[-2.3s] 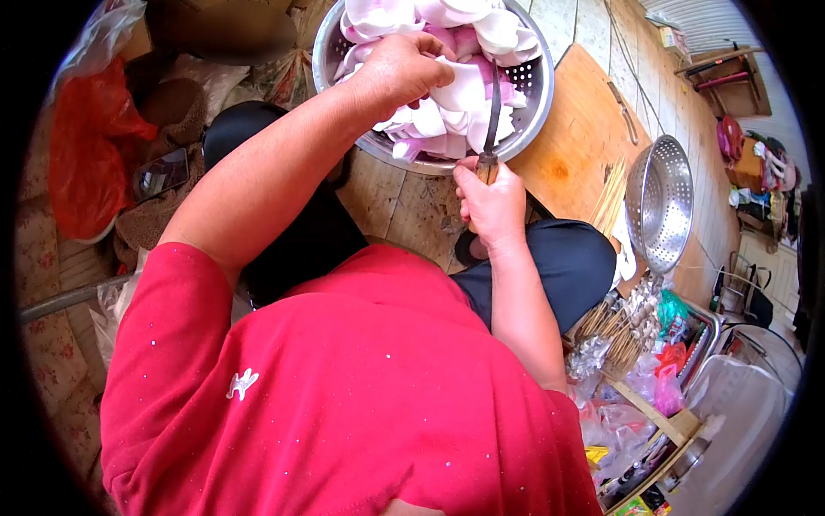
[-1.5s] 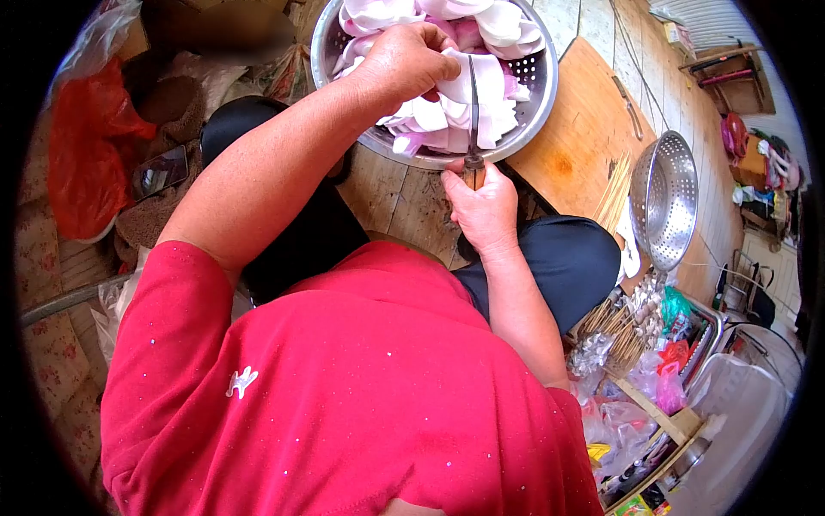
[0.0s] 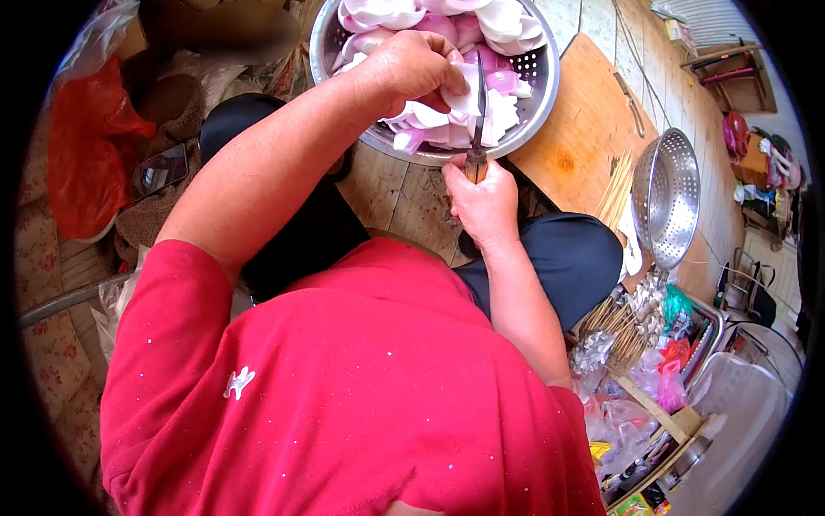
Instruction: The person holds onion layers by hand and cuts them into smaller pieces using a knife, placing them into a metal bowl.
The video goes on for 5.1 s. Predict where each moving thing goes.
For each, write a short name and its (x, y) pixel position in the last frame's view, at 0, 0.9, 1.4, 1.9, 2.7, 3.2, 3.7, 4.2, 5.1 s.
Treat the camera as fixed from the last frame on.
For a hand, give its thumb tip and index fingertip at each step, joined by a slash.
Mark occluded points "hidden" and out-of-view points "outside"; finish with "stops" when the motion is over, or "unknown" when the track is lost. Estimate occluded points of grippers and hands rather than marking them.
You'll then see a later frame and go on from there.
wooden-handled knife: (480, 126) (470, 129) (460, 132) (481, 134) (478, 130) (481, 126) (470, 132) stops
red onion layer piece: hidden (381, 1) (398, 9) (470, 82) (467, 92) (460, 82) (463, 79) (461, 81) (458, 88)
left hand: (469, 85)/(462, 70) outside outside (454, 73)/(454, 66) (455, 86)/(454, 85) (446, 76)/(444, 65) (456, 72)/(451, 64) (454, 72)/(451, 67) (456, 82)/(455, 67)
right hand: (448, 167)/(451, 169) (439, 173)/(445, 171) (436, 180)/(440, 173) (461, 166)/(469, 159) (456, 167)/(460, 168) (451, 165)/(453, 169) (443, 172)/(449, 169) stops

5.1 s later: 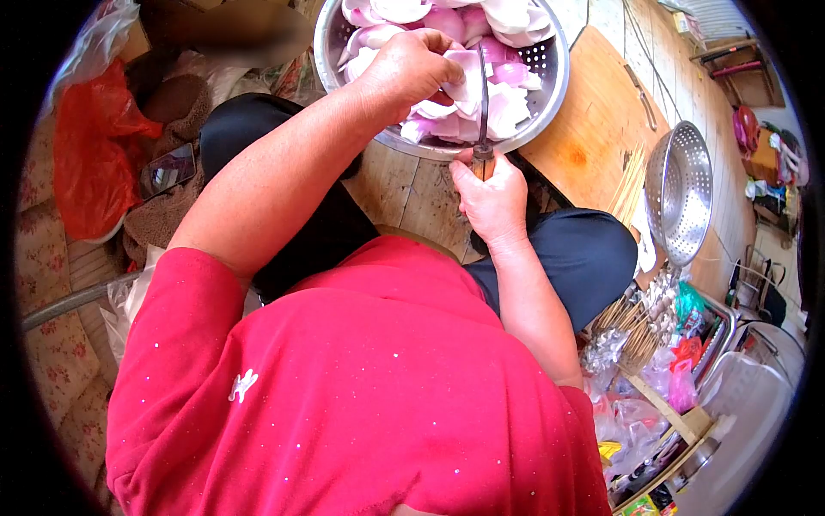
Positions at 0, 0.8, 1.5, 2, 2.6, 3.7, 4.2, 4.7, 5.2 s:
red onion layer piece: (465, 80) (472, 128) hidden hidden hidden hidden hidden hidden hidden
red onion layer piece: hidden hidden outside outside (480, 61) (464, 66) (466, 81) (454, 104) hidden
left hand: (464, 74)/(463, 59) (471, 130)/(471, 122) outside outside (468, 53)/(463, 48) (458, 66)/(454, 55) (466, 76)/(464, 65) (467, 93)/(462, 82) outside
right hand: (455, 164)/(461, 163) (457, 148)/(463, 147) (452, 160)/(456, 164) (448, 167)/(453, 164) (463, 159)/(471, 154) (452, 165)/(457, 162) (456, 160)/(461, 162) (458, 150)/(459, 153) (450, 166)/(456, 166)

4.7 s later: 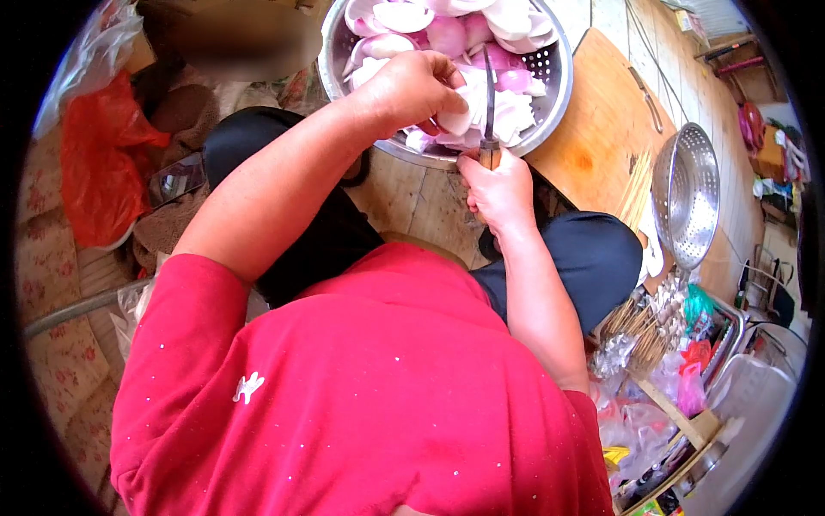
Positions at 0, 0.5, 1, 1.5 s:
left hand: (470, 103)/(464, 91) outside (391, 13)/(395, 2) (395, 5)/outside
right hand: (462, 159)/(464, 162) (455, 175)/(461, 175) (457, 180)/(463, 178) unknown

